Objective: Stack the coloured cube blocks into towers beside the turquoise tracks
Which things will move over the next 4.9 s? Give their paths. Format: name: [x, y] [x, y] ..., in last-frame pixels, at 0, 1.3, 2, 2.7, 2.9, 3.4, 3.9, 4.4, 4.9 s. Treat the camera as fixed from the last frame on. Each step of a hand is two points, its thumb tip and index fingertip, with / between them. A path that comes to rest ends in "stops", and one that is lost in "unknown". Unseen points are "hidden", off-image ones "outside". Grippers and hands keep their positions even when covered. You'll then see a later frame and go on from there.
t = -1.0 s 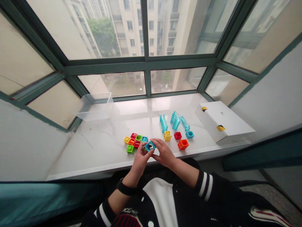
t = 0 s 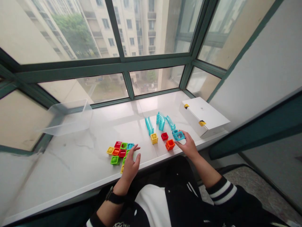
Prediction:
yellow cube block: [123, 169] [123, 169] [123, 169] [125, 169] [126, 169] [125, 174] [125, 169] [134, 165] [138, 161]
left hand: [140, 154]/[137, 145] [132, 165]/[132, 155] [128, 163]/[127, 154] [129, 169]/[125, 161] [129, 169]/[126, 162] [127, 173]/[125, 162] [125, 169]/[125, 163] [131, 162]/[133, 161] [142, 164]/[140, 158]
right hand: [175, 140]/[179, 131] [175, 135]/[176, 131] [175, 137]/[177, 131] [169, 142]/[165, 140] [147, 160]/[140, 159] [144, 168]/[137, 165] [147, 167]/[140, 164] [144, 172]/[136, 156] [143, 165]/[139, 154]

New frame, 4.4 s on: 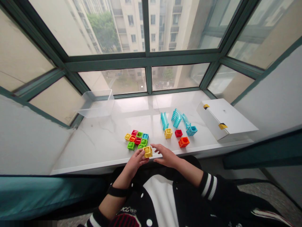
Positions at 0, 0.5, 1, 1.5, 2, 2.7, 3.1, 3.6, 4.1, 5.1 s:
yellow cube block: [148, 152] [153, 149] [164, 142] [175, 130] [170, 129] stops
left hand: [145, 150]/[146, 150] [155, 153]/[153, 148] [165, 146]/[162, 142] [166, 139]/[163, 130] [167, 137]/[167, 131] [166, 136]/[166, 131] [166, 137]/[166, 131] [167, 137]/[166, 131] [167, 136]/[167, 131] [133, 148]/[133, 141]
right hand: [155, 161]/[150, 145] [156, 154]/[153, 144] [166, 149]/[165, 140] [176, 135]/[176, 128] [172, 132]/[170, 126] [171, 134]/[169, 127] [171, 134]/[169, 127] [171, 135]/[170, 130] [171, 134]/[169, 130] [175, 142]/[169, 139]

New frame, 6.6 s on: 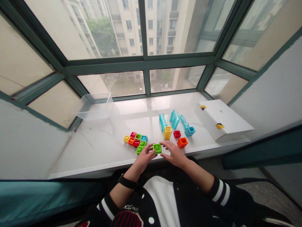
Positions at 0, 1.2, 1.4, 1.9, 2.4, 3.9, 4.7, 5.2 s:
green cube block: [157, 148] [170, 146] [169, 146] [170, 146] stops
green cube block: [140, 150] [140, 150] [140, 150] [140, 150] [140, 150] [141, 152] [158, 149] [157, 150]
left hand: [155, 149]/[154, 145] [167, 151]/[168, 144] [167, 151]/[168, 145] [166, 151]/[167, 145] [167, 152]/[166, 143] [142, 155]/[141, 146] [154, 149]/[154, 145] [158, 154]/[155, 146]
right hand: [162, 154]/[158, 144] [172, 148]/[170, 143] [172, 147]/[170, 144] [172, 148]/[169, 144] [173, 146]/[170, 140] [169, 151]/[164, 150] [160, 154]/[158, 143] [161, 154]/[157, 144]

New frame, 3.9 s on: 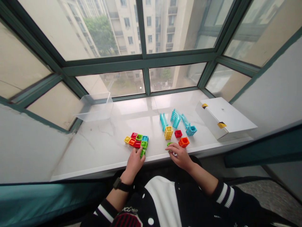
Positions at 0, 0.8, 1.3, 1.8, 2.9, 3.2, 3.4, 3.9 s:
green cube block: [143, 153] [159, 150] [158, 150] [163, 148] [171, 146] stops
left hand: [143, 155]/[142, 147] [155, 150]/[155, 145] [159, 154]/[156, 146] [162, 152]/[161, 144] [168, 151]/[167, 144] stops
right hand: [170, 151]/[165, 150] [162, 155]/[159, 144] [162, 154]/[158, 145] [168, 152]/[165, 143] [177, 147]/[175, 140] [175, 147]/[172, 141] stops

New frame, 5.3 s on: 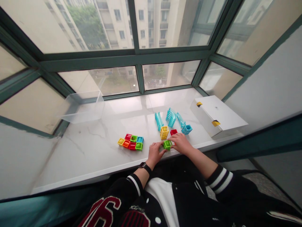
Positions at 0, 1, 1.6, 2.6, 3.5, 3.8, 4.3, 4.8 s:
left hand: [166, 150]/[164, 143] [166, 150]/[165, 143] [165, 149]/[163, 145] [165, 150]/[164, 144] [166, 149]/[164, 143] [158, 151]/[156, 143] [119, 150]/[117, 144] [136, 143]/[134, 137]
right hand: [171, 146]/[168, 140] [171, 146]/[168, 140] [172, 144]/[173, 143] [173, 148]/[173, 149] [172, 152]/[173, 153] [171, 155]/[172, 157] [163, 161]/[162, 162] [164, 162]/[162, 163]

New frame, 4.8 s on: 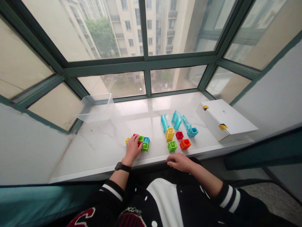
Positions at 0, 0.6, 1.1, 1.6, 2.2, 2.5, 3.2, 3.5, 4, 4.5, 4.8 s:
blue cube block: [146, 140] [150, 147] [150, 148] [152, 149] [160, 145] [161, 150] [169, 145] [185, 141] [190, 127] [191, 128] [192, 128]
cluster of multicoloured cube blocks: [137, 142] [141, 149] [140, 149] [140, 149] stops
left hand: [142, 143]/[141, 137] [146, 151]/[146, 146] [146, 151]/[145, 147] [145, 151]/[145, 147] [154, 153]/[151, 143] [160, 155]/[158, 145] [170, 150]/[166, 143] [184, 148]/[181, 138] [190, 131]/[187, 125] [190, 132]/[189, 125] [190, 132]/[190, 126]
right hand: [169, 163]/[167, 164] [154, 153]/[152, 149] [154, 152]/[153, 149] [153, 152]/[153, 150] [164, 149]/[164, 144] [166, 151]/[162, 147] [170, 152]/[168, 140] [185, 147]/[183, 135] [190, 136]/[196, 128] [188, 134]/[189, 132] [188, 134]/[189, 132]

